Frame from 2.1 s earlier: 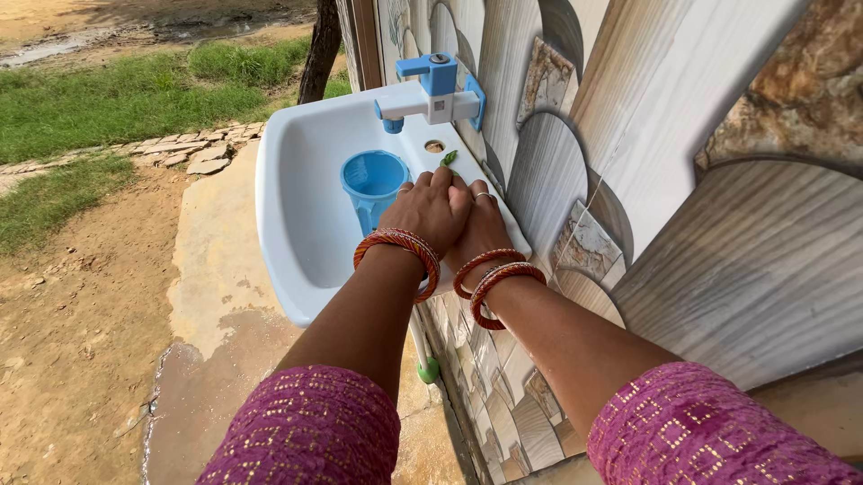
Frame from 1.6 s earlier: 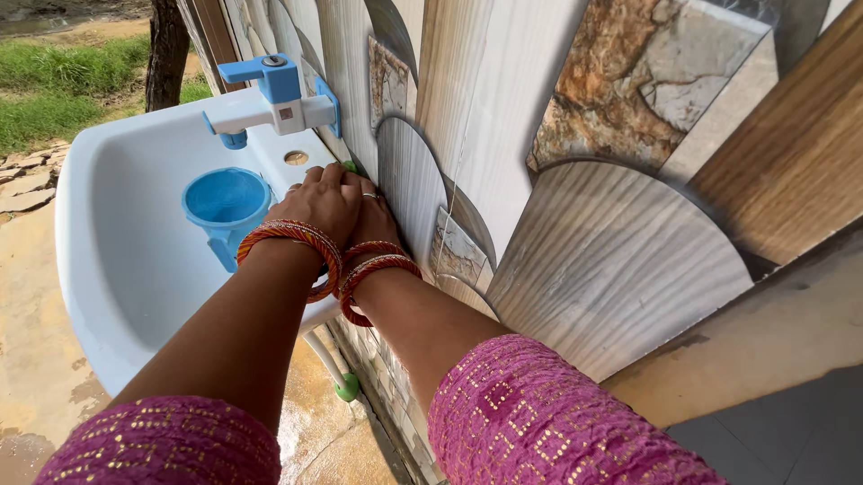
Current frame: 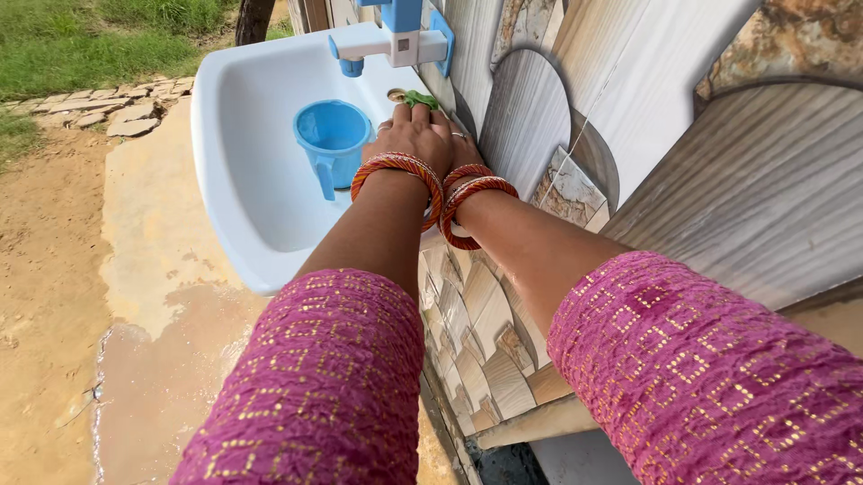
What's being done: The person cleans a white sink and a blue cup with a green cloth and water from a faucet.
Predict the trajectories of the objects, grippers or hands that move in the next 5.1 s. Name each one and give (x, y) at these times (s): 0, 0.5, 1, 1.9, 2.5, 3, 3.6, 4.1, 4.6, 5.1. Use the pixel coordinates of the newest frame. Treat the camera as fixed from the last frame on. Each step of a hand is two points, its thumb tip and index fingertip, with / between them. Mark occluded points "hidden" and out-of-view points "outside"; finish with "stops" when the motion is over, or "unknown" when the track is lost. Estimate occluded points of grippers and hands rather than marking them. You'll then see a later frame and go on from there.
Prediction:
green cloth: (421, 101) (420, 112) (413, 94) (418, 83) (438, 151) (420, 110) (389, 163) (383, 189) (377, 220) (413, 320)
left hand: (437, 117)/(425, 109) (435, 121)/(420, 115) (428, 115)/(414, 109) (415, 92)/(406, 84) (461, 171)/(445, 174) (431, 120)/(416, 120) (378, 210)/(366, 197) (343, 226)/(326, 214) (355, 292)/(354, 249) (351, 313)/(372, 309)
right hand: (417, 151)/(426, 123) (409, 161)/(417, 125) (408, 155)/(415, 123) (413, 163)/(416, 143) (438, 220)/(443, 167) (410, 166)/(411, 136) (352, 242)/(351, 201) (326, 273)/(328, 239) (337, 273)/(350, 241) (418, 301)/(388, 306)

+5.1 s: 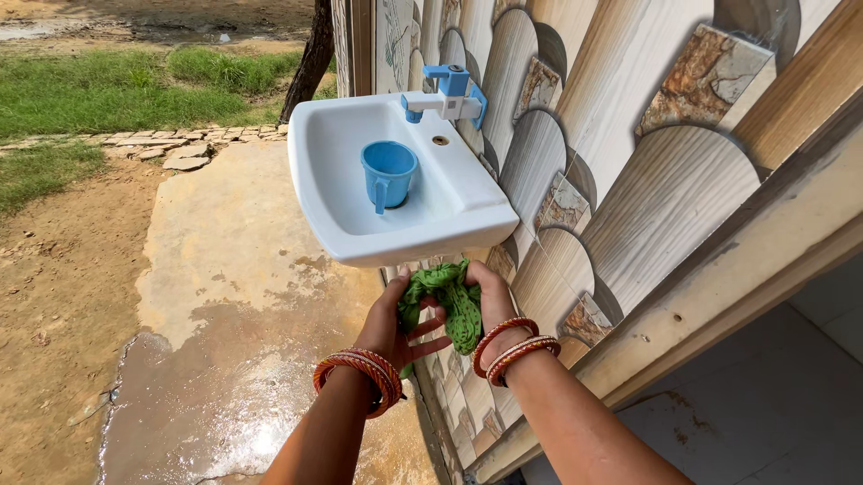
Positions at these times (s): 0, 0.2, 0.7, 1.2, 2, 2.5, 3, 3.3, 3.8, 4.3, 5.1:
green cloth: (445, 296) (470, 271) (400, 258) (469, 256) (450, 263) (356, 230) (470, 156) (484, 164) stops
blue plastic cup: (388, 172) (388, 172) (388, 172) (388, 172) (388, 172) (388, 172) (388, 172) (392, 153) (382, 167) outside (467, 84)
left hand: (406, 277)/(417, 282) (446, 274)/(457, 283) (366, 259)/(375, 266) (447, 254)/(450, 249) (417, 262)/(420, 261) (320, 204)/(337, 215) (440, 166)/(443, 138) (369, 169)/(373, 154) (351, 152)/(358, 144) (453, 3)/(469, 22) (415, 96)/(425, 116)
right hand: (460, 266)/(436, 272) (494, 247)/(482, 250) (443, 257)/(427, 254) (496, 236)/(487, 235) (481, 241)/(465, 240) (400, 201)/(375, 218) (487, 163)/(481, 121) (406, 172)/(421, 154) (374, 170)/(392, 161) outside outside/(514, 48)

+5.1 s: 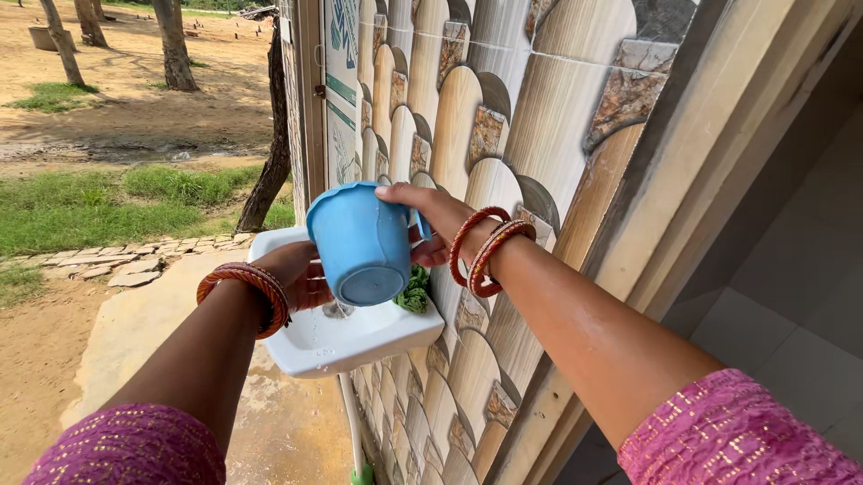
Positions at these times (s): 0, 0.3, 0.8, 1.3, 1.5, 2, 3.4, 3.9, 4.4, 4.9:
blue plastic cup: (361, 244) (343, 287) outside (366, 405) (360, 479) (370, 464) (312, 275) (330, 277) (334, 277) (337, 276)
left hand: (333, 249)/(344, 263) (271, 232)/(312, 240) outside (318, 353)/(334, 367) (312, 422)/(338, 439) (314, 448)/(327, 443) (293, 246)/(301, 261) (319, 267)/(322, 271) (332, 233)/(339, 236) (335, 268)/(330, 257)
right hand: (380, 184)/(392, 217) (369, 287)/(384, 254) outside (388, 377)/(395, 359) outside/(392, 454) (393, 431)/(403, 428) (327, 303)/(340, 282) (355, 265)/(352, 260) (362, 200)/(382, 202) (387, 211)/(391, 183)

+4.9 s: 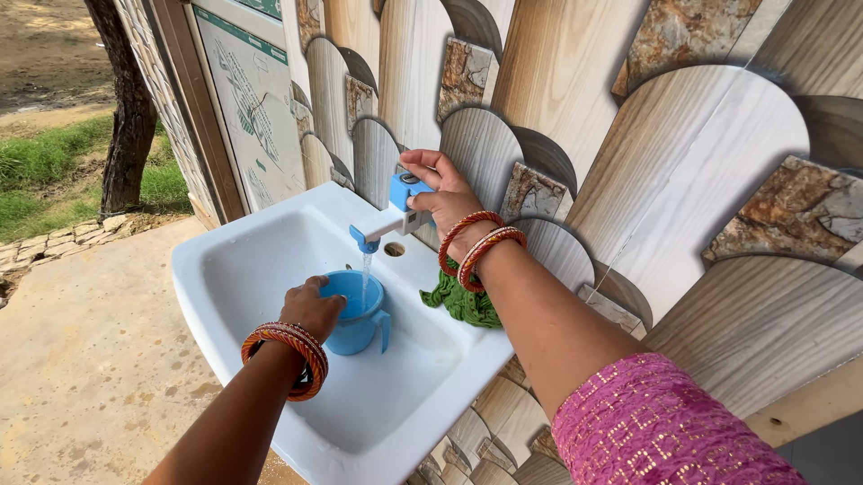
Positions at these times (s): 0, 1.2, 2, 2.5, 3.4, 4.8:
green cloth: (462, 299) (469, 315) (460, 361) (414, 380) (386, 392) (423, 414)
left hand: (338, 297)/(318, 277) (469, 302)/(469, 289) (374, 401)/(366, 401) (359, 416)/(362, 409) (363, 425)/(349, 403) (357, 427)/(364, 418)
right hand: (410, 205)/(405, 160) (470, 333)/(475, 292) (464, 380)/(462, 367) (426, 385)/(426, 378) (394, 406)/(404, 405) (423, 417)/(416, 405)

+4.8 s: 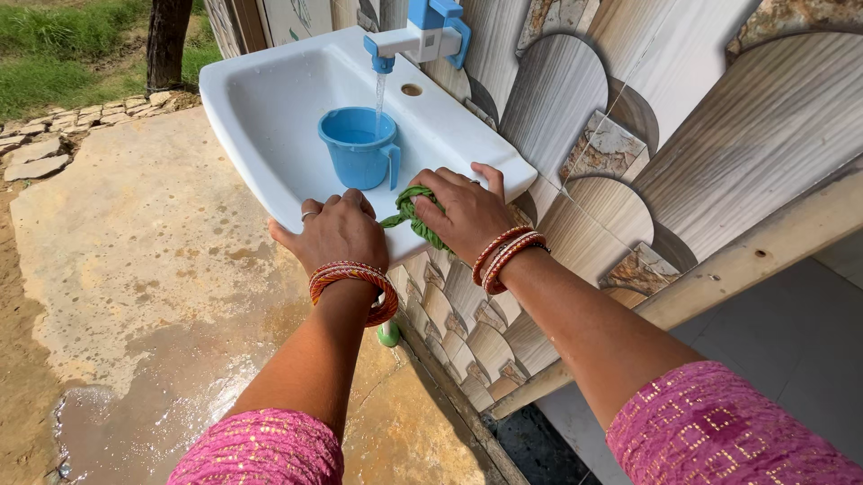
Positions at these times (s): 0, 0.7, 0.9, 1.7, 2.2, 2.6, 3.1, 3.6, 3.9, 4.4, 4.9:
green cloth: (418, 216) (337, 216) (302, 175) (362, 219) (261, 135) (266, 117) (327, 155) (362, 181) (340, 145) (372, 173) (378, 140)
left hand: (356, 217)/(363, 216) (245, 191)/(279, 139) (254, 167)/(267, 118) (270, 214)/(308, 179) (225, 114)/(246, 85) (231, 104)/(252, 72) (240, 159)/(272, 123) (219, 154)/(260, 114) (217, 139)/(254, 103) (227, 137)/(267, 120) (257, 112)/(304, 119)
right hand: (416, 203)/(412, 199) (272, 193)/(291, 179) (245, 144)/(261, 125) (281, 188)/(301, 177) (207, 92)/(224, 69) (217, 79)/(239, 62) (228, 131)/(249, 123) (249, 125)/(268, 124) (235, 121)/(266, 124) (295, 146)/(314, 165) (310, 61)/(337, 74)

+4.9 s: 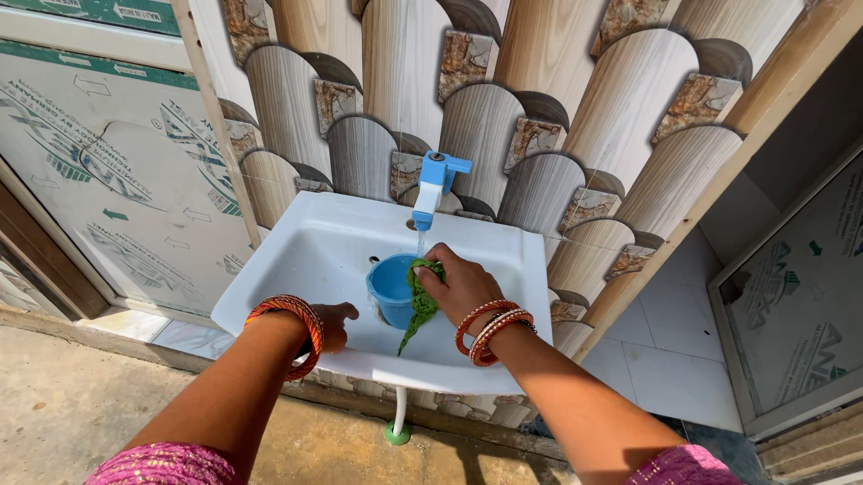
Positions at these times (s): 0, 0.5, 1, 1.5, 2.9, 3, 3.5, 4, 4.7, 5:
green cloth: (423, 294) (491, 226) stops
blue plastic cup: (396, 288) (406, 287) (420, 265) (360, 453) outside outside outside (294, 405) (334, 337) (285, 368)
left hand: (327, 339)/(357, 317) (372, 316)/(392, 300) (361, 259)/(387, 260) (333, 405)/(364, 389) outside (299, 443)/(323, 434) outside (231, 350)/(276, 340) (216, 283)/(272, 302) (182, 278)/(259, 301)
right hand: (422, 273)/(431, 269) (396, 327)/(414, 294) (376, 301)/(417, 296) outside outside outside outside (189, 469)/(263, 445) (293, 351)/(314, 401) (161, 404)/(289, 380)

